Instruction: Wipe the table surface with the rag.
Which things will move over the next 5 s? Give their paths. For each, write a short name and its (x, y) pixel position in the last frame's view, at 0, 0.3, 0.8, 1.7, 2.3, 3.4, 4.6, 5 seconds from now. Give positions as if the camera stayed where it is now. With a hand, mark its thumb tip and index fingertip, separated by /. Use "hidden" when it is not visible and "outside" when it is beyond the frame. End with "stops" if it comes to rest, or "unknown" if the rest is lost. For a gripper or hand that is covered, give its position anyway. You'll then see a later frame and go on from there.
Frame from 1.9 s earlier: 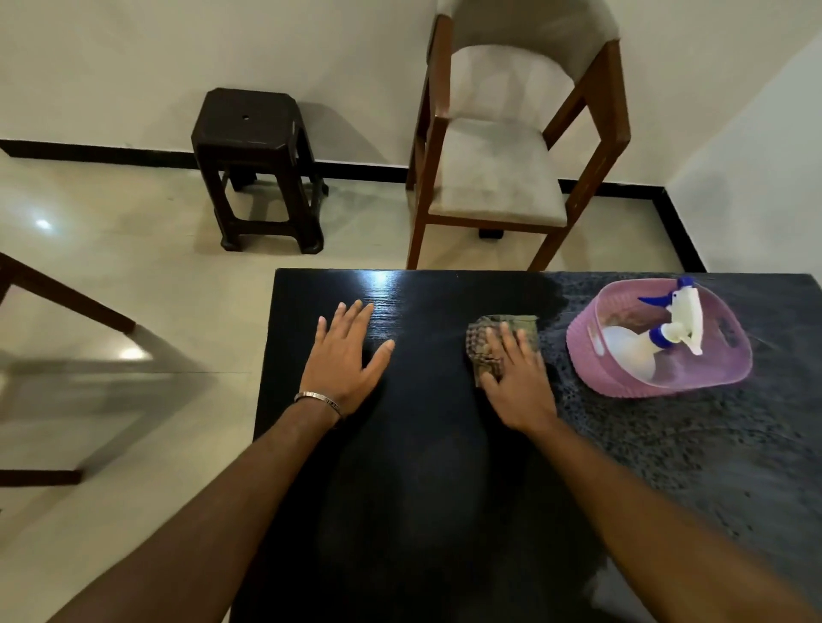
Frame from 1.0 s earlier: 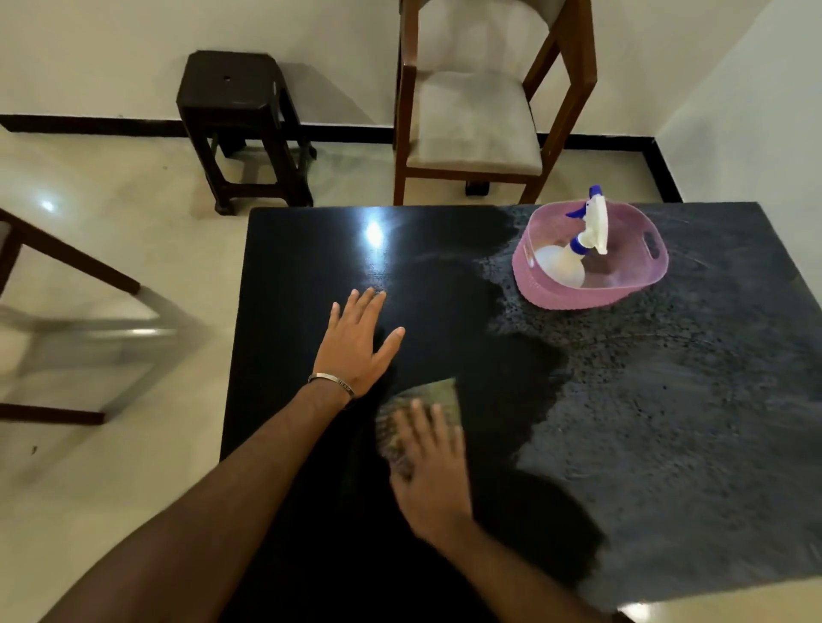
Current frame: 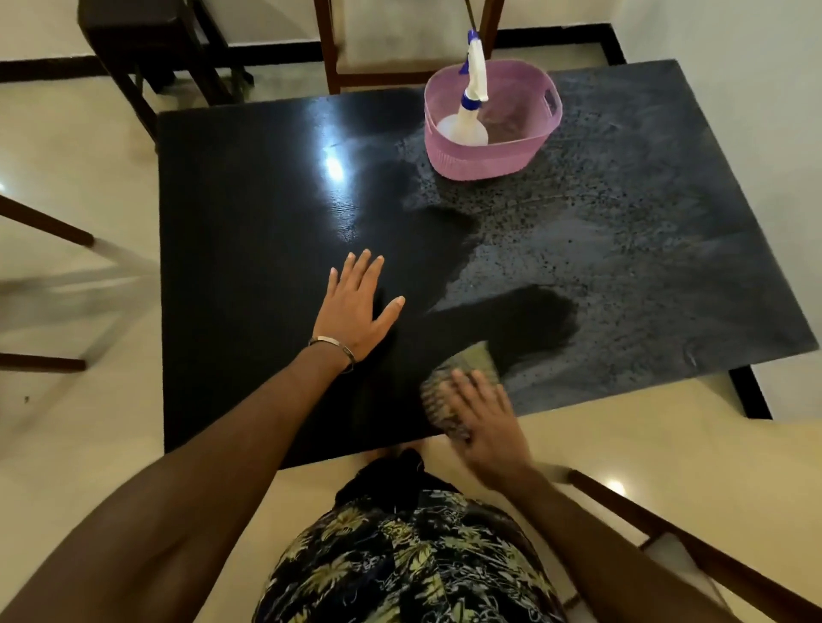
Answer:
green checkered rag: (460, 388) (557, 359) (469, 298) (637, 327) (590, 362) (731, 289) (760, 252) (596, 254)
left hand: (397, 296)/(377, 256) (393, 307)/(374, 268) (412, 273)/(388, 236) (542, 259)/(515, 226) (588, 273)/(565, 237) (717, 254)/(687, 219) (726, 248)/(695, 215) (649, 238)/(611, 211)
right hand: (454, 432)/(447, 381) (516, 380)/(545, 346) (461, 336)/(457, 290) (627, 359)/(624, 312) (586, 400)/(578, 356) (708, 315)/(715, 280) (739, 267)/(755, 238) (593, 309)/(575, 276)

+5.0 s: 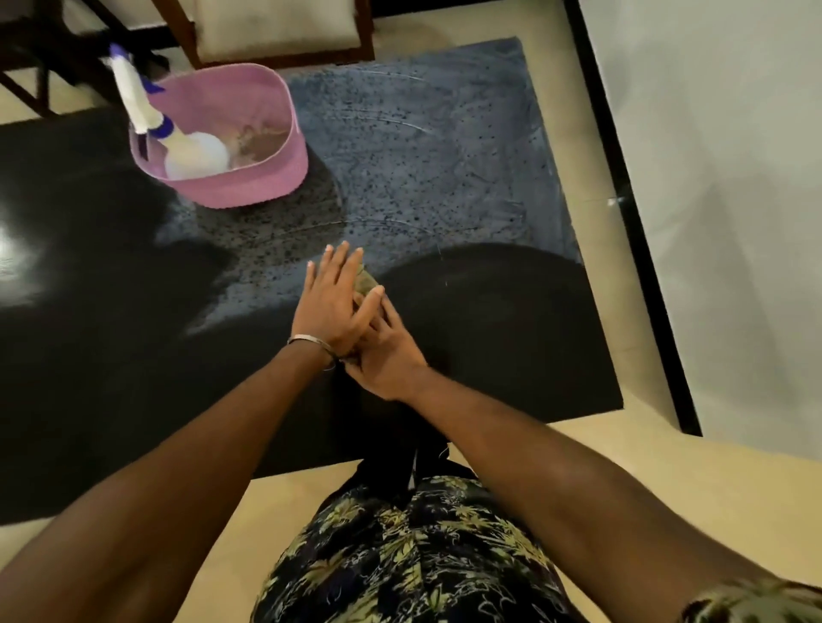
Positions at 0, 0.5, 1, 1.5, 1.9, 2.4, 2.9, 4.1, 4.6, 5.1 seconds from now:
green checkered rag: (363, 293) (515, 242) (176, 269) (406, 250) (274, 275) (399, 326) (247, 381) (555, 277) (542, 204) (505, 59)
left hand: (376, 287)/(357, 248) (316, 290)/(299, 254) (135, 272)/(120, 244) (178, 261)/(165, 232) (156, 271)/(141, 244) (208, 279)/(198, 246) (257, 282)/(250, 248) (483, 206)/(457, 173) (473, 147)/(447, 120) (442, 91)/(414, 68)
right hand: (347, 360)/(339, 318) (480, 264)/(507, 227) (154, 328)/(153, 277) (384, 279)/(405, 238) (246, 318)/(265, 269) (381, 361)/(394, 313) (237, 424)/(227, 372) (534, 315)/(543, 269) (521, 234)/(535, 194) (486, 88)/(497, 50)

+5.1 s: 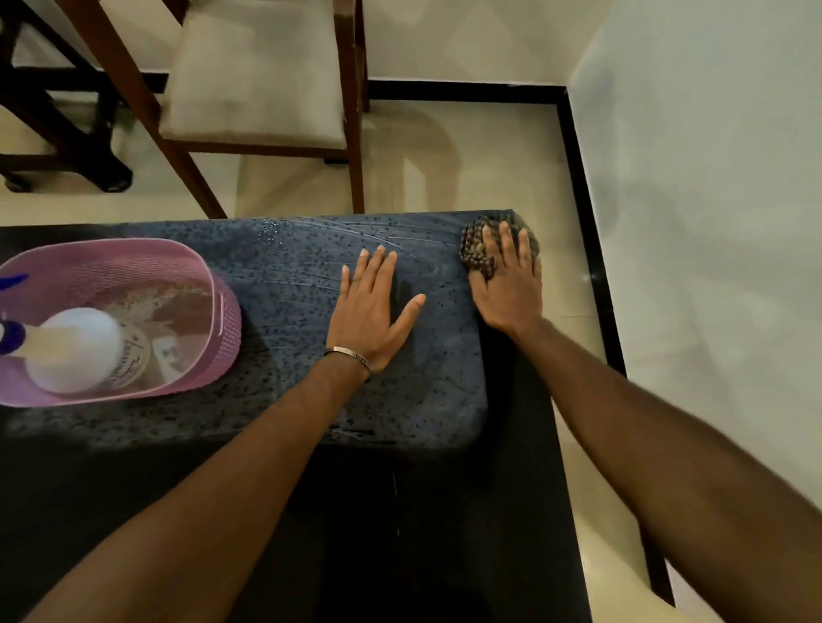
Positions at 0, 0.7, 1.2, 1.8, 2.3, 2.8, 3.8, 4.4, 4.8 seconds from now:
green checkered rag: (498, 243) (357, 298) (494, 270) (511, 361) (314, 475) (507, 405) (195, 439) (87, 441) (12, 486)
left hand: (419, 294)/(389, 250) (369, 312)/(333, 262) (351, 364)/(316, 308) (350, 388)/(318, 333) (333, 412)/(299, 354) (283, 480)/(265, 402) outside outside outside
right hand: (474, 271)/(490, 228) (327, 379)/(327, 319) (465, 300)/(483, 258) (483, 403)/(500, 351) (312, 546)/(292, 486) (461, 444)/(495, 398) (123, 525)/(139, 449) outside/(24, 445) outside

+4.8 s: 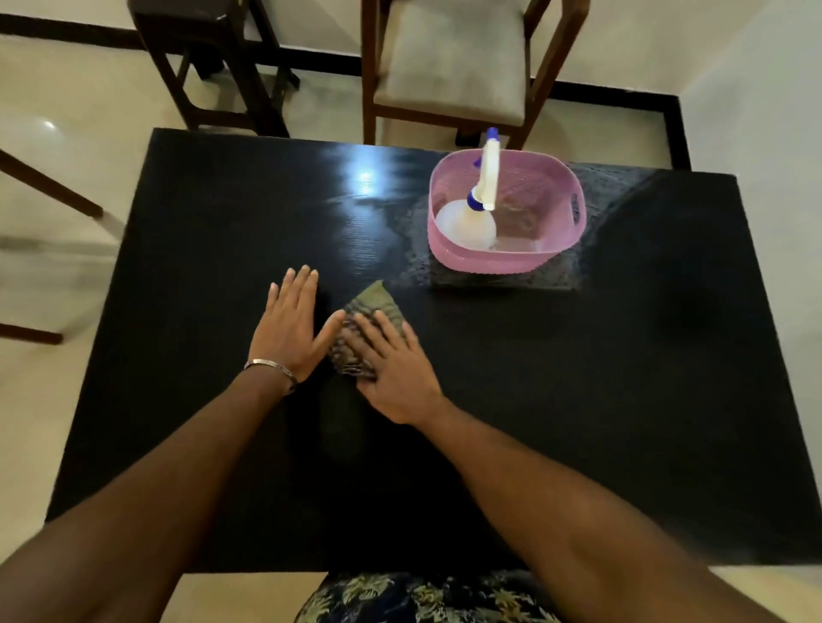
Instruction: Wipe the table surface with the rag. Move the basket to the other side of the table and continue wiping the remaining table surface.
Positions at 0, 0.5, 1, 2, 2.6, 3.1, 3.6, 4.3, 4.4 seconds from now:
green checkered rag: (369, 331) (607, 356) (511, 375) (510, 411) (522, 422) stops
pink plastic basket with spray bottle: (506, 212) (506, 212) (506, 212) (506, 212) (502, 212) (485, 208) (322, 209) (202, 260) (203, 259)
left hand: (339, 312)/(311, 273) (425, 325)/(396, 281) (468, 328)/(435, 282) (533, 314)/(507, 281) (444, 211)/(435, 233) (429, 238)/(428, 237) (263, 248)/(266, 247) (134, 319)/(146, 312) (132, 319)/(145, 313)
right hand: (361, 382)/(349, 334) (568, 374)/(600, 344) (529, 433)/(511, 378) (540, 434)/(521, 390) (564, 224)/(548, 226) (548, 233)/(533, 230) (389, 214)/(371, 220) (258, 251)/(245, 262) (255, 248)/(246, 263)

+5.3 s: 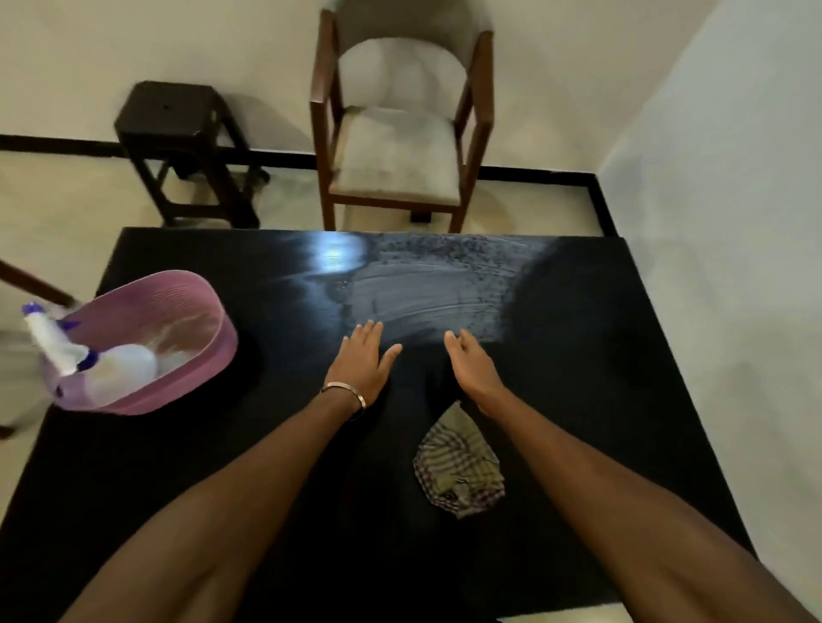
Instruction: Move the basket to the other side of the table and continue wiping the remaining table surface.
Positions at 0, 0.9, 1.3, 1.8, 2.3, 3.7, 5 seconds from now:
green checkered rag: (459, 465) (469, 297) (339, 257) (522, 241) (468, 236) (335, 322) (590, 331)
left hand: (395, 345)/(376, 321) (339, 296)/(322, 272) (309, 272)/(291, 246) (381, 255)/(367, 231) (357, 255)/(340, 232) (317, 280)/(299, 255) (336, 300)/(321, 273)
right hand: (446, 333)/(461, 329) (441, 302)/(459, 278) (314, 277)/(319, 247) (508, 246)/(522, 230) (444, 236)/(457, 219) (317, 353)/(312, 323) (563, 327)/(586, 317)

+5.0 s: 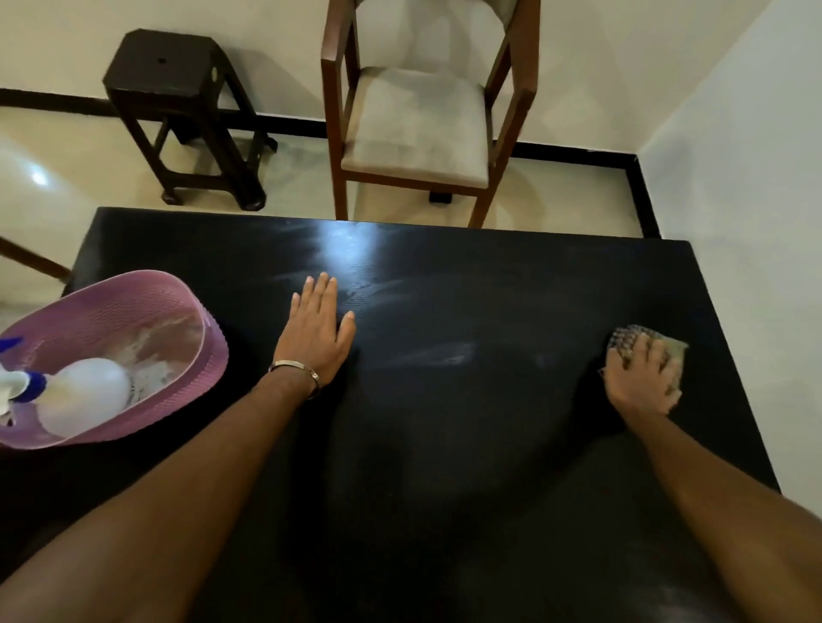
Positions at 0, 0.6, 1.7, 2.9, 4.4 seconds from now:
green checkered rag: (646, 357) (475, 350) (695, 456) (600, 333) (375, 449)
left hand: (347, 312)/(330, 277) (354, 314)/(337, 279) (496, 358)/(484, 318) (334, 255)/(311, 218) (311, 425)/(290, 383)
right hand: (616, 353)/(644, 341) (455, 386)/(453, 349) (661, 466)/(691, 440) (564, 326)/(595, 312) (336, 492)/(347, 436)

